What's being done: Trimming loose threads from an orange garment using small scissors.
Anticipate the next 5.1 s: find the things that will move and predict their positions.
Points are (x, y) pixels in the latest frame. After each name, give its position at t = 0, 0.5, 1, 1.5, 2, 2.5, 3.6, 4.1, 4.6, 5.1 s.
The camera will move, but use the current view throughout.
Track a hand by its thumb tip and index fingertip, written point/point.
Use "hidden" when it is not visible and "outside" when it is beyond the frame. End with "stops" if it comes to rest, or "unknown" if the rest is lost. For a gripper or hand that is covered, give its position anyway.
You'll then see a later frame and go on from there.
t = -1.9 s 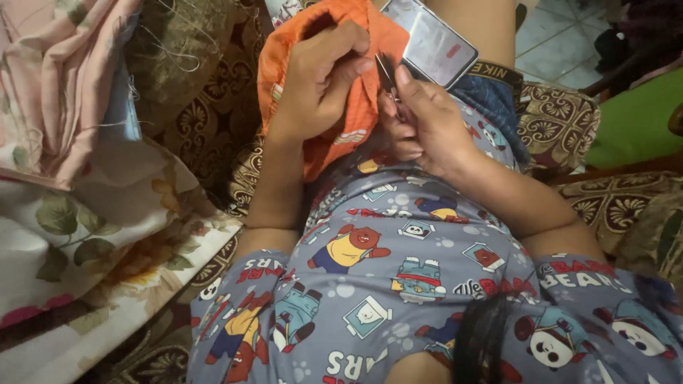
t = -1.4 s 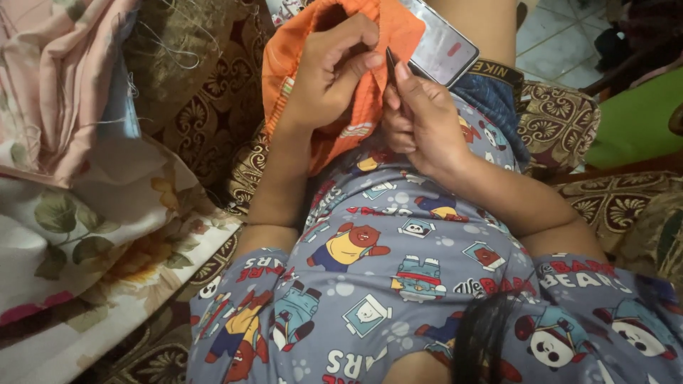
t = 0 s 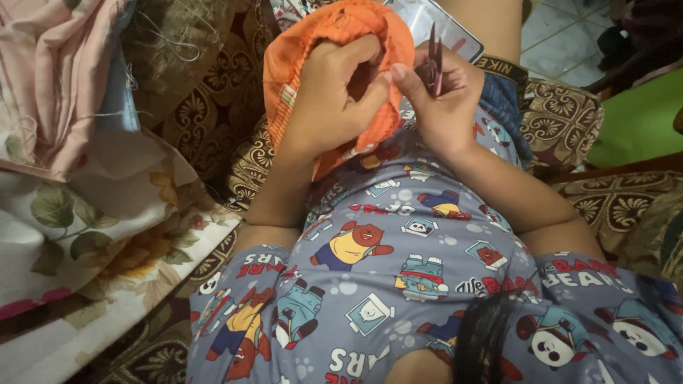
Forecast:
orange garment: (339, 80) (337, 81) (335, 88) (342, 100) (340, 99) (345, 100) (346, 84) (346, 80) (341, 82) (336, 82)
small pink-handled scissors: (434, 62) (423, 66) (455, 35) (438, 110) (436, 108) (426, 108) (446, 92) (448, 76) (437, 79) (469, 78)
left hand: (386, 74)/(358, 82) (378, 69)/(346, 84) (377, 88)/(353, 102) (392, 104)/(359, 113) (392, 103)/(361, 111) (405, 106)/(384, 117) (397, 92)/(371, 105) (399, 76)/(380, 87) (396, 69)/(357, 92) (392, 59)/(347, 83)
right hand: (392, 67)/(396, 76) (395, 60)/(403, 78) (430, 62)/(430, 32) (401, 114)/(451, 103) (403, 112)/(450, 102) (398, 103)/(452, 114) (397, 89)/(447, 107) (410, 58)/(436, 93) (400, 63)/(422, 94) (396, 85)/(415, 87)

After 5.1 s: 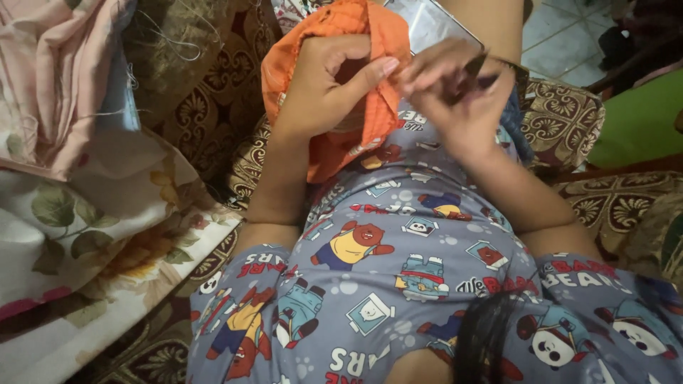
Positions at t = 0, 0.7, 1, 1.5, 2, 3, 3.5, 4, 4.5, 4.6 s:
orange garment: (336, 81) (341, 86) (341, 86) (340, 84) (346, 91) (348, 95) (351, 97) (349, 93) (341, 91) (347, 91)
small pink-handled scissors: (470, 77) (450, 99) (458, 95) (449, 91) (496, 78) (445, 90) (434, 94) (451, 90) (446, 94) (455, 92)
left hand: (393, 58)/(347, 82) (395, 73)/(348, 90) (394, 69)/(342, 85) (391, 69)/(358, 88) (387, 77)/(360, 93) (403, 93)/(376, 106) (407, 97)/(371, 109) (406, 90)/(379, 106) (387, 118)/(369, 132) (365, 112)/(350, 124)
right hand: (396, 85)/(415, 86) (403, 91)/(412, 96) (408, 79)/(418, 89) (407, 82)/(419, 73) (487, 92)/(475, 79) (432, 92)/(455, 78) (417, 96)/(450, 95) (435, 97)/(447, 94) (413, 86)/(414, 95) (415, 73)/(417, 76)

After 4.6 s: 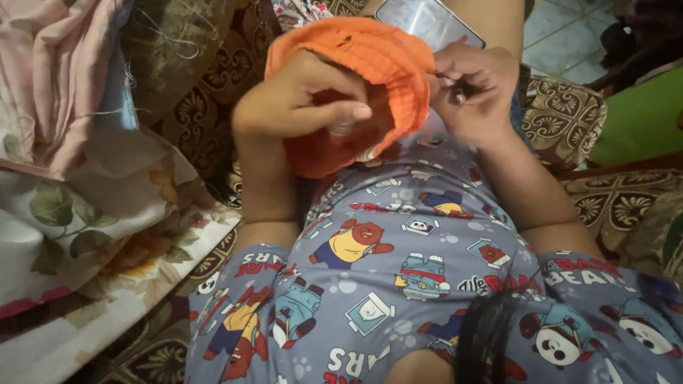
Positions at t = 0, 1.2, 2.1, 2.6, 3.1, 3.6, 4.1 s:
orange garment: (348, 91) (339, 65) (338, 68) (337, 69) (329, 69) stops
small pink-handled scissors: (457, 92) (438, 47) (430, 49) (428, 57) (462, 23) (401, 89) (400, 84)
left hand: (366, 112)/(350, 124) (403, 59)/(394, 51) (396, 53)/(371, 68) (387, 54)/(360, 68) (376, 55)/(340, 68) (366, 39)/(344, 55) (374, 39)/(350, 55)
right hand: (416, 73)/(418, 75) (409, 44)/(411, 53) (392, 54)/(399, 58) (392, 51)/(401, 52) (425, 33)/(433, 47) (407, 64)/(400, 112) (406, 62)/(400, 110)

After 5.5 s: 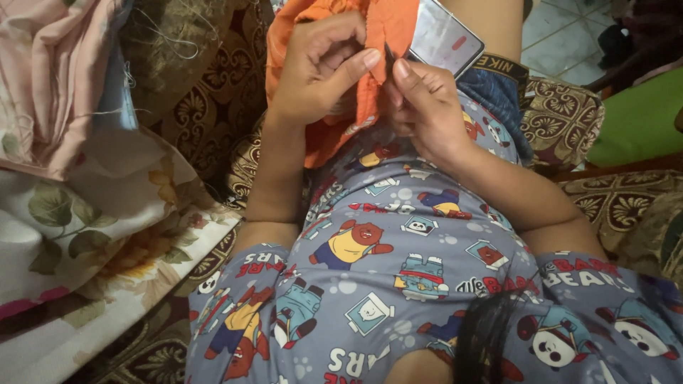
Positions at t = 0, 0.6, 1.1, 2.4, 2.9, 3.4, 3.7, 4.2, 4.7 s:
left hand: (378, 53)/(355, 62) (385, 52)/(365, 66) (384, 54)/(367, 67) (384, 53)/(367, 69) (384, 57)/(356, 70) (384, 59)/(357, 71) (384, 60)/(362, 72) (383, 62)/(357, 72) (381, 66)/(361, 77)

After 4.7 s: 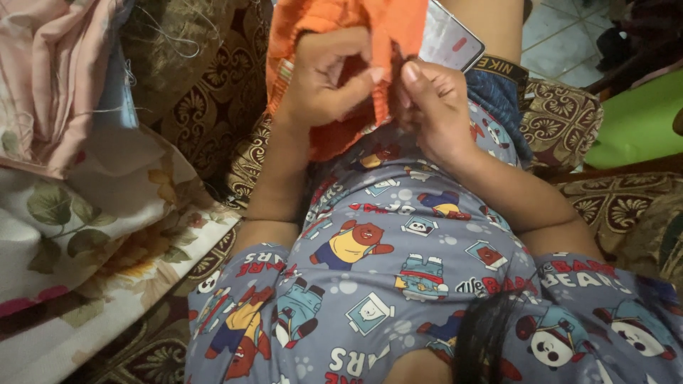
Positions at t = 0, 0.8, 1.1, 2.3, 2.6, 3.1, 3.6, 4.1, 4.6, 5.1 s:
small pink-handled scissors: (398, 62) (431, 74) (417, 74) (417, 63) (432, 47) (393, 72) (391, 65) stops
left hand: (384, 66)/(363, 76) (382, 116)/(373, 123) (345, 41)/(335, 3) (381, 68)/(347, 76) (387, 57)/(346, 73) (375, 47)/(340, 72) (376, 55)/(344, 76) (378, 59)/(343, 77) (384, 63)/(343, 81) (384, 71)/(351, 85)
right hand: (409, 71)/(409, 109) (431, 64)/(426, 44) (394, 64)/(409, 42) (380, 63)/(419, 29) (390, 52)/(426, 33) (408, 67)/(388, 100) (405, 64)/(393, 96) (400, 64)/(396, 96) (405, 64)/(399, 98) (408, 65)/(399, 98)

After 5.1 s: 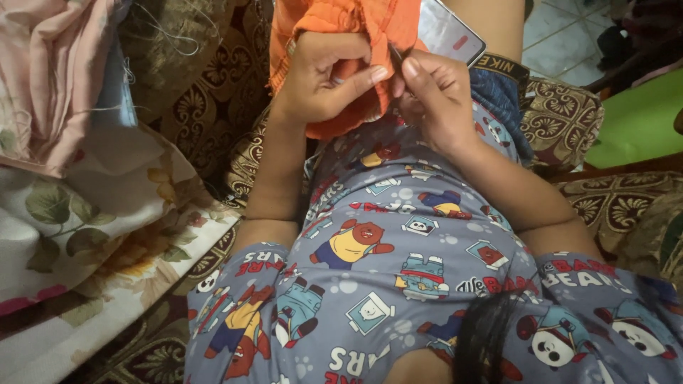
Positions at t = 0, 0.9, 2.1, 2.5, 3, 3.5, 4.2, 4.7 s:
orange garment: (344, 55) (346, 56) (358, 60) (362, 63) (355, 63) stops
small pink-handled scissors: (397, 62) (393, 66) (463, 55) (424, 68) (439, 53) (450, 42) (402, 65) (403, 51)
left hand: (385, 70)/(352, 84) (380, 80)/(340, 89) (365, 107)/(377, 108) (376, 24)/(370, 30) (426, 62)/(385, 55) (384, 48)/(366, 57) (375, 33)/(363, 43) (380, 41)/(360, 55)
right hand: (409, 65)/(400, 97) (406, 70)/(397, 103) (412, 51)/(458, 42) (382, 70)/(417, 48) (409, 54)/(425, 33) (404, 46)/(436, 32) (411, 57)/(393, 83) (408, 60)/(395, 83)

